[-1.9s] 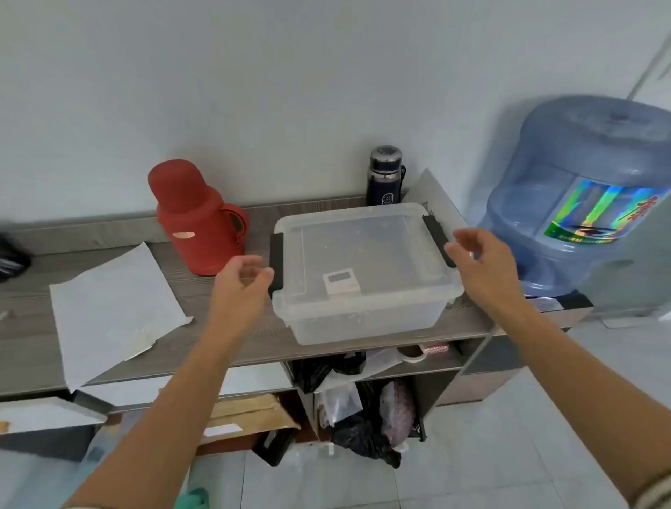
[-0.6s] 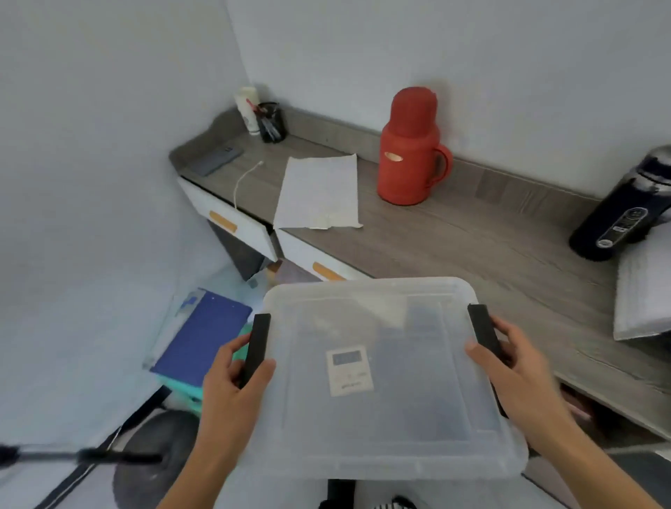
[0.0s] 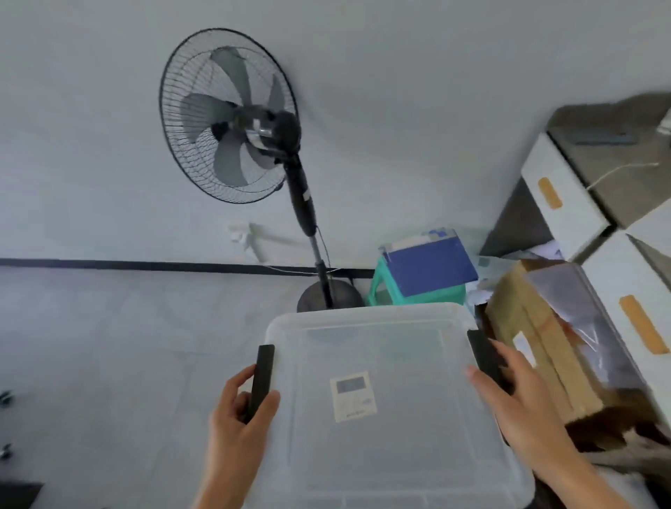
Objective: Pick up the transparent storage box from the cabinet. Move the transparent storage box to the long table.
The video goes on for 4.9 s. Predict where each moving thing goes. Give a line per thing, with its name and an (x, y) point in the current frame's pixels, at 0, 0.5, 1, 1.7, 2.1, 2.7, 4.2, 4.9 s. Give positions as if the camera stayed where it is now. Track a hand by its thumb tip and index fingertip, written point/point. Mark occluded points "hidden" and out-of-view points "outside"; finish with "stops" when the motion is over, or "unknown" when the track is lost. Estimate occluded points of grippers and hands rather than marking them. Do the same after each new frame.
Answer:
transparent storage box with black latches: (384, 411) (178, 372) (69, 292) outside outside outside outside outside
transparent plastic lid: (382, 399) (170, 361) (55, 283) outside outside outside outside outside
white digital timer: (353, 397) (154, 373) (45, 303) outside outside outside outside outside
left hand: (277, 393)/(268, 367) (66, 402)/(49, 385) outside outside outside outside outside outside
right hand: (466, 367)/(476, 340) (227, 307)/(236, 286) (93, 236)/(100, 224) outside outside outside outside outside

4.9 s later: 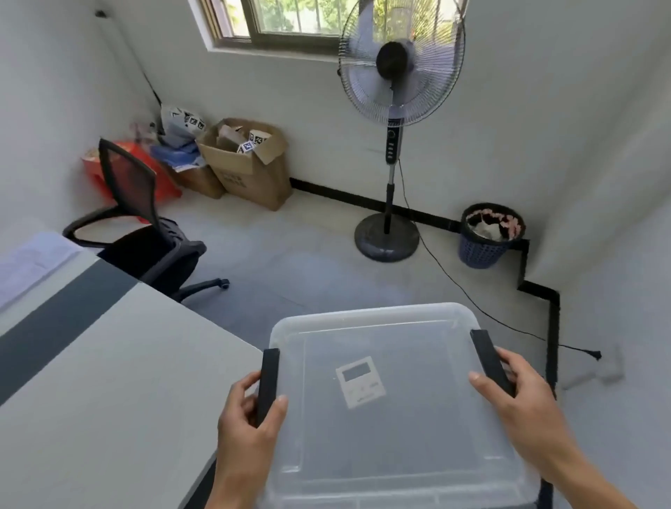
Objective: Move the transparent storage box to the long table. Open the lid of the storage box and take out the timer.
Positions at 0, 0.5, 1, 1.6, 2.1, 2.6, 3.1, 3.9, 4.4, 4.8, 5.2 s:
transparent storage box with black latches: (390, 409) (317, 251) (248, 218) (161, 282) (123, 334) (120, 344) stops
transparent plastic lid: (388, 397) (310, 237) (241, 209) (150, 275) (109, 332) (104, 343) (105, 341) outside (6, 496) outside outside
white digital timer: (361, 382) (298, 250) (232, 233) (153, 309) (123, 366) (116, 378) (120, 375) stops
left hand: (288, 398)/(272, 371) (243, 254)/(228, 245) (201, 242)/(179, 240) (139, 319)/(127, 347) (120, 360)/(114, 398) (126, 368)/(122, 404) (137, 367)/(131, 403) (40, 433)/(43, 456) (98, 415)/(108, 418) (98, 412)/(109, 405) (98, 411)/(113, 402)
right hand: (469, 376)/(478, 350) (354, 208)/(357, 193) (259, 172)/(254, 168) (128, 234)/(115, 238) (65, 301)/(57, 309) (55, 314)/(50, 322) (59, 302)/(49, 316) outside outside outside (125, 361)/(99, 398)

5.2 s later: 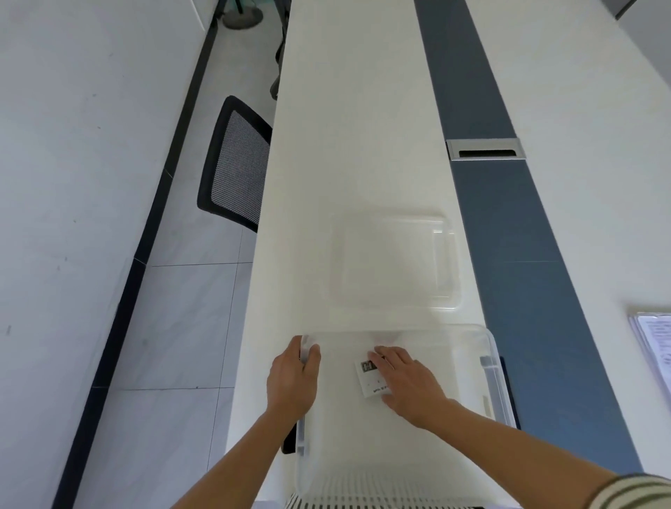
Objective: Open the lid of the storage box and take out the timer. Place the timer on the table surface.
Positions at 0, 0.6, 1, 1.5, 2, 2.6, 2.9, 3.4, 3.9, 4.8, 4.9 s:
white digital timer: (374, 377) (458, 367) (478, 399) (501, 434) (496, 411) (473, 380) (518, 357) (564, 262) (559, 271) stops
left hand: (314, 343)/(314, 356) (405, 347)/(401, 323) (482, 403)/(465, 362) (510, 460)/(495, 398) (473, 408)/(462, 390) (455, 345)/(463, 342) (479, 324)/(475, 327) (469, 324)/(437, 315) (473, 320)/(435, 318) (315, 381)/(287, 363) (315, 384)/(289, 368)
right hand: (384, 389)/(372, 345) (481, 372)/(443, 372) (505, 417)/(460, 399) (536, 458)/(484, 436) (529, 464)/(502, 381) (525, 435)/(507, 343) (556, 399)/(548, 337) (564, 263)/(591, 252) (556, 273)/(580, 267) (462, 275)/(475, 286) (470, 277)/(480, 287)

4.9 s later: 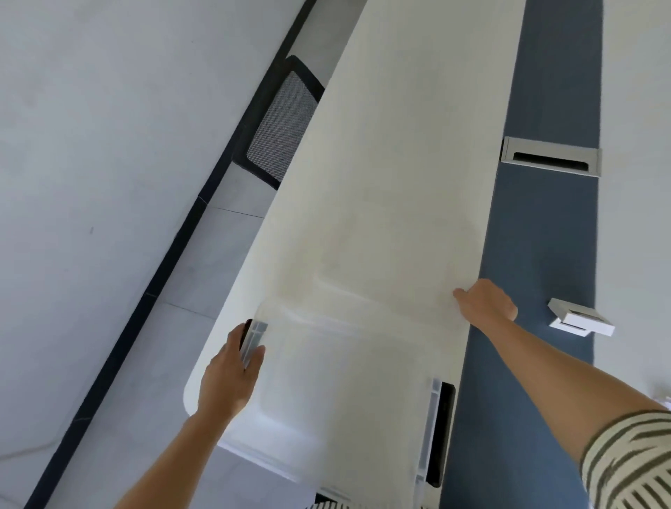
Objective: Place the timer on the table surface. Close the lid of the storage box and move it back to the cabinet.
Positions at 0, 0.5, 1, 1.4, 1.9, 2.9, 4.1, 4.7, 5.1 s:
transparent storage box with black latches: (335, 399) (335, 399) (335, 399) (335, 399) (335, 399) (328, 408) outside outside (24, 318)
transparent plastic lid: (394, 264) (387, 274) (346, 337) (327, 402) (330, 415) (322, 408) outside outside (14, 311)
left hand: (260, 346)/(246, 324) (259, 345)/(247, 324) (197, 328)/(216, 334) (230, 381)/(234, 361) (234, 392)/(227, 378) (243, 369)/(240, 368) outside outside outside
right hand: (465, 294)/(471, 308) (468, 290)/(466, 296) (436, 376)/(436, 368) (413, 446)/(428, 430) (405, 462)/(440, 461) (404, 436)/(420, 460) outside/(178, 458) outside/(1, 401) (38, 292)/(62, 266)

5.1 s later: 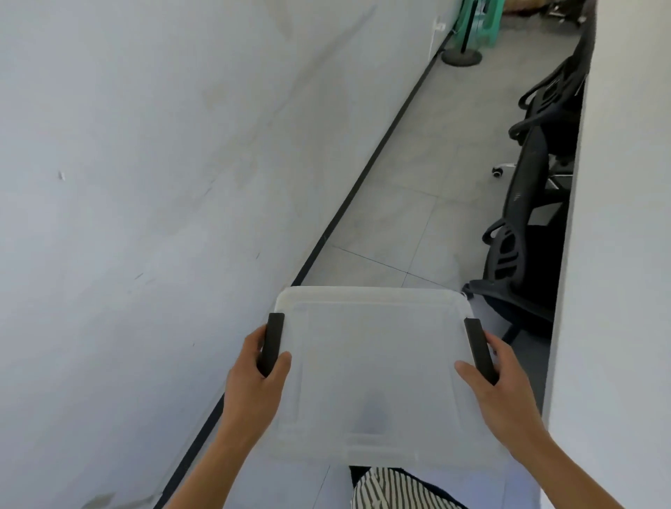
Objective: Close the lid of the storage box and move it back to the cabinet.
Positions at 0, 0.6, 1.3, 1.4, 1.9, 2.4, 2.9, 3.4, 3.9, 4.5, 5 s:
transparent storage box with black latches: (375, 380) (377, 153) (446, 34) (454, 20) outside outside outside outside outside outside outside
transparent plastic lid: (375, 372) (378, 155) (447, 40) (454, 26) outside outside outside outside outside outside outside
left hand: (285, 351)/(274, 323) (321, 138)/(314, 127) (410, 22)/(407, 16) (419, 9)/(415, 4) outside outside outside outside outside outside outside
right hand: (457, 362)/(471, 331) (427, 153)/(442, 142) (486, 44)/(499, 43) (493, 28)/(505, 27) outside outside outside outside outside outside outside

